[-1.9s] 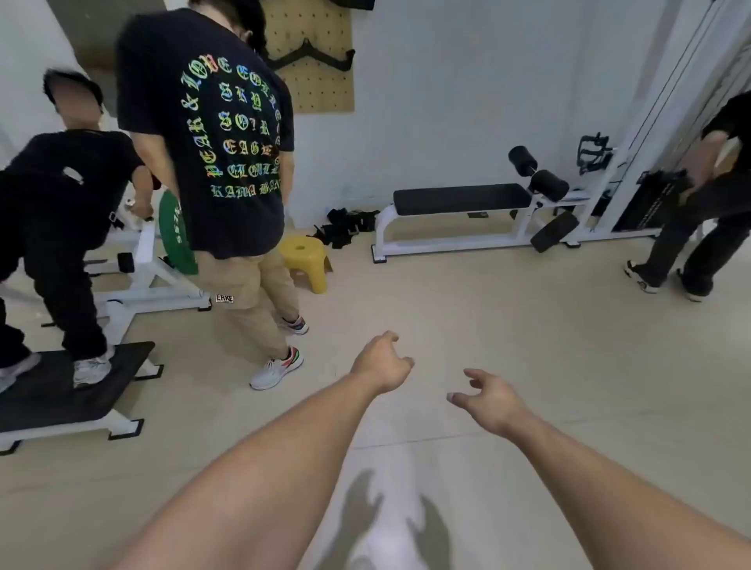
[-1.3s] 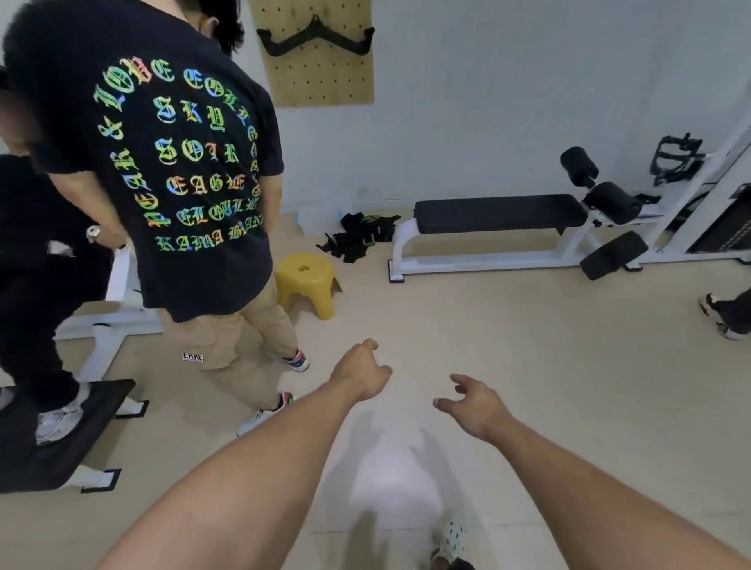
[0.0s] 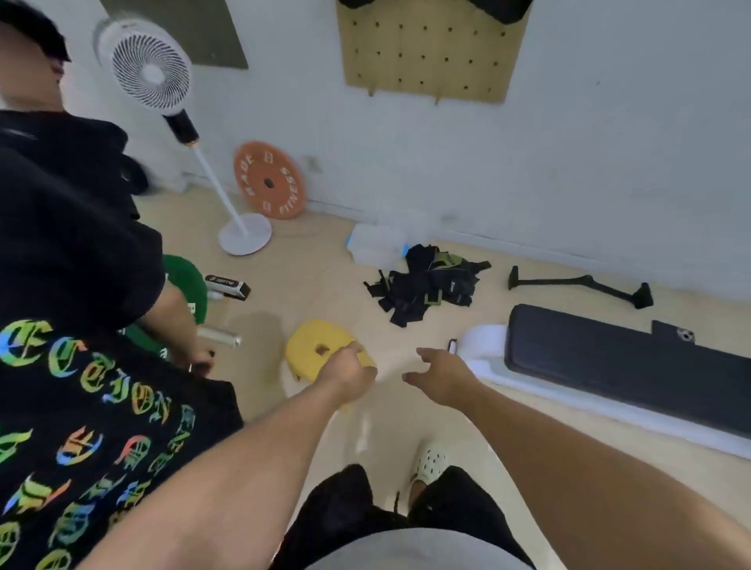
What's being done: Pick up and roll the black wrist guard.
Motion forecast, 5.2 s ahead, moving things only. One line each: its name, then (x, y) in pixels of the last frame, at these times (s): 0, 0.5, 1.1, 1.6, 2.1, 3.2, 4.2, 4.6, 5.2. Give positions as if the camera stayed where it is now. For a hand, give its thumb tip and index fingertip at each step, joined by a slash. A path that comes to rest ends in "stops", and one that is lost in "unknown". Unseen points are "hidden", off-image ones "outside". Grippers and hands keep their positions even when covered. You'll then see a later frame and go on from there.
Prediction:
left hand: (371, 368)/(359, 346) (397, 301)/(379, 290) (384, 277)/(372, 267) (361, 245)/(353, 238) (394, 191)/(386, 192) (397, 230)/(396, 227) (390, 249)/(393, 240) (399, 253)/(404, 246) (400, 247)/(404, 242)
right hand: (404, 374)/(421, 348) (429, 300)/(437, 279) (415, 278)/(425, 261) (389, 238)/(401, 227) (430, 207)/(438, 212) (411, 239)/(419, 237) (402, 260)/(409, 251) (409, 274)/(419, 267) (412, 275)/(412, 275)

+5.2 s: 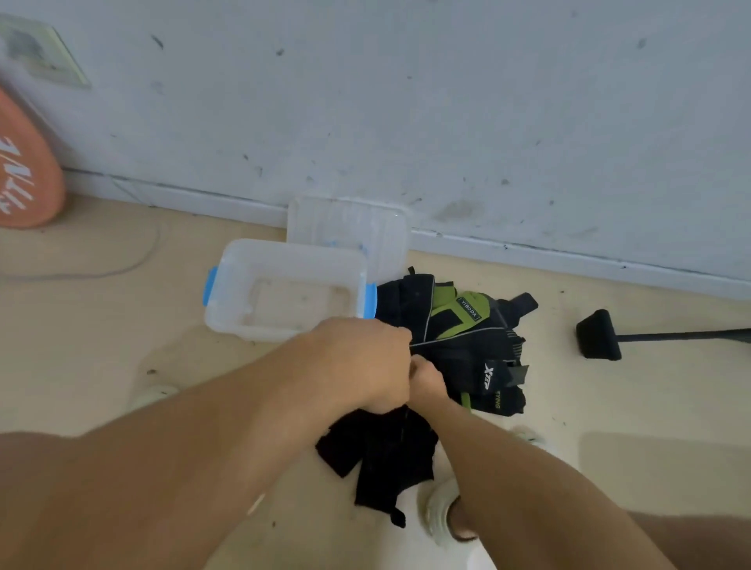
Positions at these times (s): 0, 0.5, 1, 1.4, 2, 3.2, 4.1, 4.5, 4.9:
black XTEP wrist guard: (405, 311) (410, 314) (401, 363) (406, 314) (415, 265) (440, 250) (414, 272) (394, 288) (413, 295)
left hand: (398, 378)/(402, 339) (389, 359)/(402, 315) (408, 323)/(415, 291) (378, 311)/(400, 265) (372, 249)/(412, 248) (432, 261)/(438, 242) (430, 228)/(445, 217) (423, 253)/(441, 247) (445, 279)/(473, 275)
right hand: (402, 378)/(402, 379) (399, 396)/(421, 372) (378, 397)/(396, 399) (404, 305)/(413, 309) (444, 221)/(428, 245) (474, 236)/(462, 243) (473, 248)/(489, 190) (443, 279)/(440, 262) (455, 282)/(426, 293)

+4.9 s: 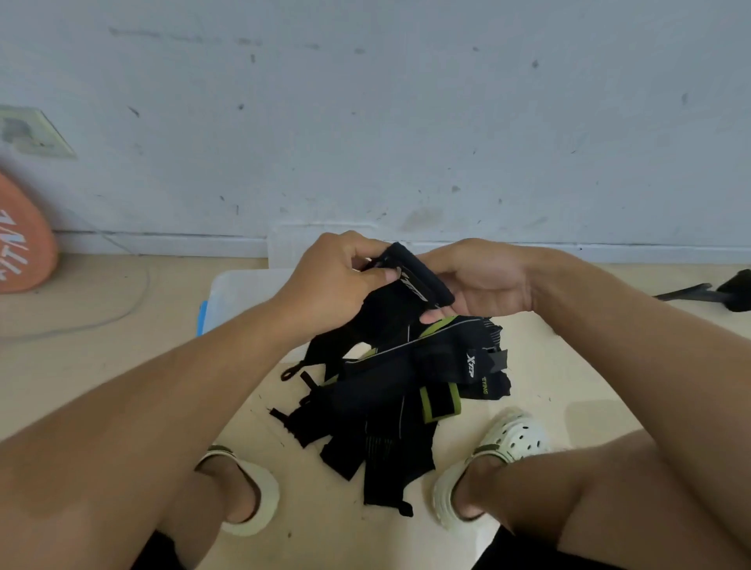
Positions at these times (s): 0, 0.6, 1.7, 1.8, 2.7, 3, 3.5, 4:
black XTEP wrist guard: (391, 300) (406, 310) (390, 334) (391, 333) (359, 300) (354, 311) (344, 298) (320, 310)
black XTEP wrist guard: (455, 358) (455, 358) (464, 346) (465, 345) (402, 348) (393, 317) (388, 320) (416, 271)
left hand: (395, 270)/(412, 262) (401, 270)/(384, 272) (373, 296)/(389, 286) (375, 297)/(391, 287) (353, 249)/(362, 240) (371, 263)/(376, 256) (371, 307)/(364, 285) (322, 257)/(316, 242)
right hand: (406, 273)/(385, 286) (408, 275)/(395, 289) (432, 378)/(434, 354) (429, 381)/(433, 361) (414, 369)/(394, 343) (393, 311)/(390, 281) (369, 307)/(369, 269) (458, 284)/(485, 280)

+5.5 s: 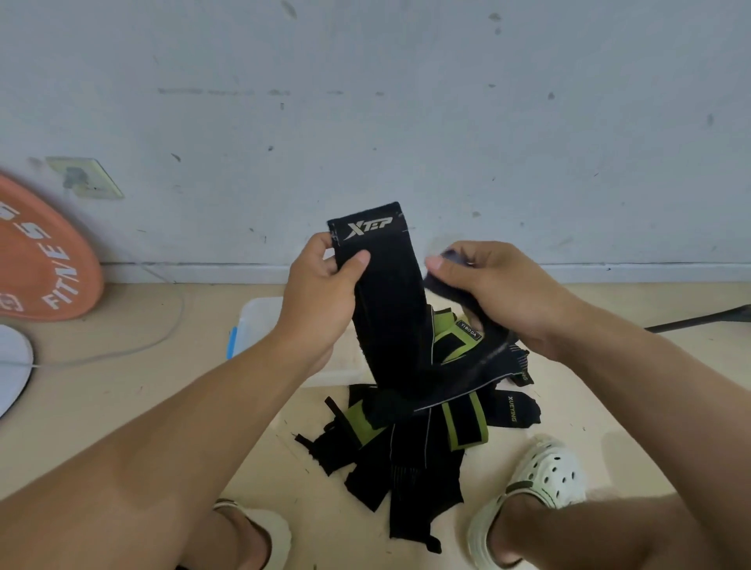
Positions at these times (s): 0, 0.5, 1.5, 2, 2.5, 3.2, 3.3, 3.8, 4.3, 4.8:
black XTEP wrist guard: (385, 294) (397, 300) (379, 297) (380, 271) (395, 268) (397, 269) (397, 269) (401, 272) (400, 269) (387, 342)
black XTEP wrist guard: (469, 358) (455, 370) (454, 372) (400, 358) (400, 349) (405, 355) (401, 352) (400, 357) (394, 357) hidden
left hand: (363, 252)/(361, 239) (389, 270)/(369, 230) (375, 259)/(350, 230) (371, 265)/(375, 258) (382, 258)/(383, 245) (406, 286)/(384, 242) (399, 285)/(381, 242) (401, 284)/(383, 239) (390, 268)/(377, 232) (381, 244)/(410, 269)
right hand: (429, 259)/(438, 284) (424, 247)/(416, 265) (412, 293)/(404, 312) (399, 284)/(401, 286) (411, 267)/(415, 270) (411, 267)/(432, 263) (413, 265)/(441, 255) (415, 284)/(420, 281) (417, 273)/(415, 275) (436, 326)/(393, 305)

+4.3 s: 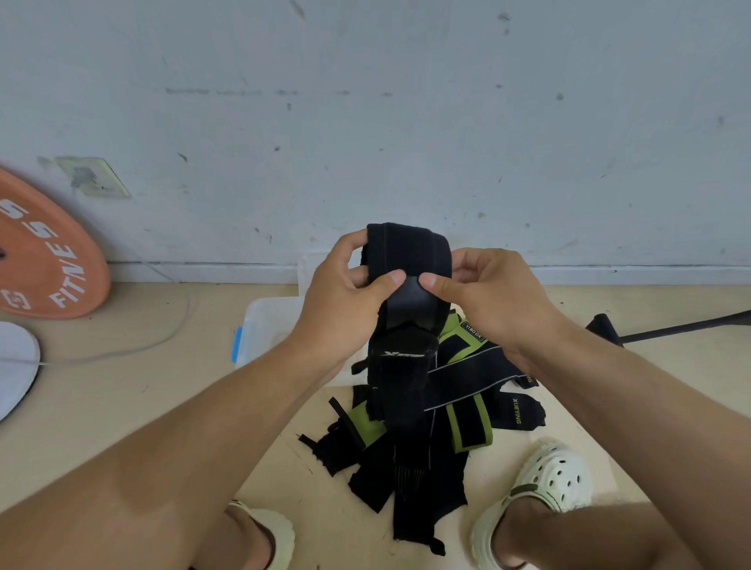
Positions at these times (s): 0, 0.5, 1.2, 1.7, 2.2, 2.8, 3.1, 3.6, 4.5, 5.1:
black XTEP wrist guard: (407, 270) (395, 343) (431, 335) (415, 312) (424, 292) (425, 312) (427, 309) (421, 315) (428, 314) (426, 312)
left hand: (398, 270)/(384, 234) (389, 245)/(418, 270) (417, 249)/(430, 273) (425, 279)/(408, 263) (446, 296)/(430, 256) (425, 278)/(426, 266) (418, 255)/(437, 266) (401, 261)/(417, 265) (419, 293)/(414, 273) (417, 248)/(430, 269)
right hand: (425, 275)/(423, 276) (443, 328)/(400, 306) (432, 286)/(422, 287) (443, 286)/(430, 277) (454, 266)/(441, 253) (434, 298)/(432, 257) (432, 279)/(439, 253) (429, 289)/(424, 251) (437, 295)/(432, 274) (432, 290)/(441, 269)

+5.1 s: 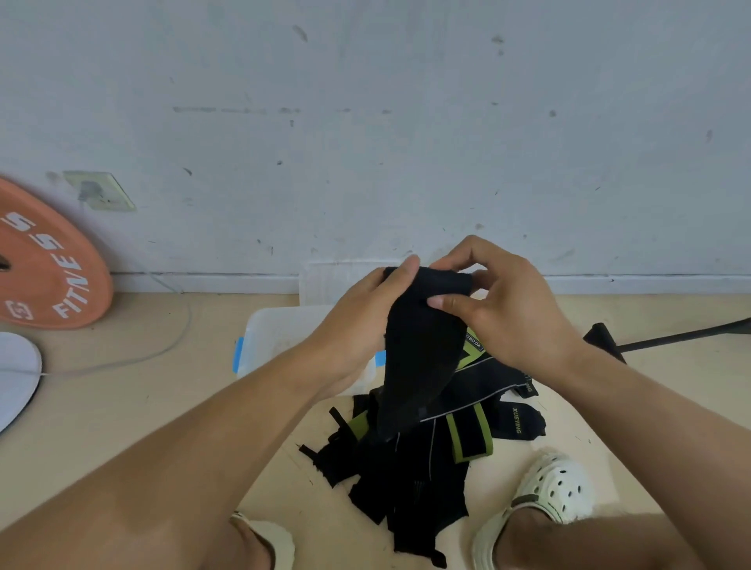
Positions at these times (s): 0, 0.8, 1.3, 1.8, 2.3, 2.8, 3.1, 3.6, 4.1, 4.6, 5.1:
left hand: (415, 262)/(428, 281) (426, 292)/(418, 268) (424, 297)/(427, 281) (419, 272)/(433, 274) (409, 262)/(431, 288) (413, 280)/(411, 276) (418, 287)/(408, 262) (423, 268)/(425, 277) (442, 290)/(449, 301) (418, 279)/(425, 276) (428, 276)/(432, 285)
right hand: (431, 302)/(439, 282) (441, 290)/(433, 268) (441, 298)/(433, 264) (440, 292)/(436, 261) (429, 305)/(429, 265) (435, 288)/(427, 258) (437, 285)/(420, 277) (433, 293)/(430, 268) (413, 328)/(410, 283) (424, 311)/(416, 279) (432, 312)/(434, 278)

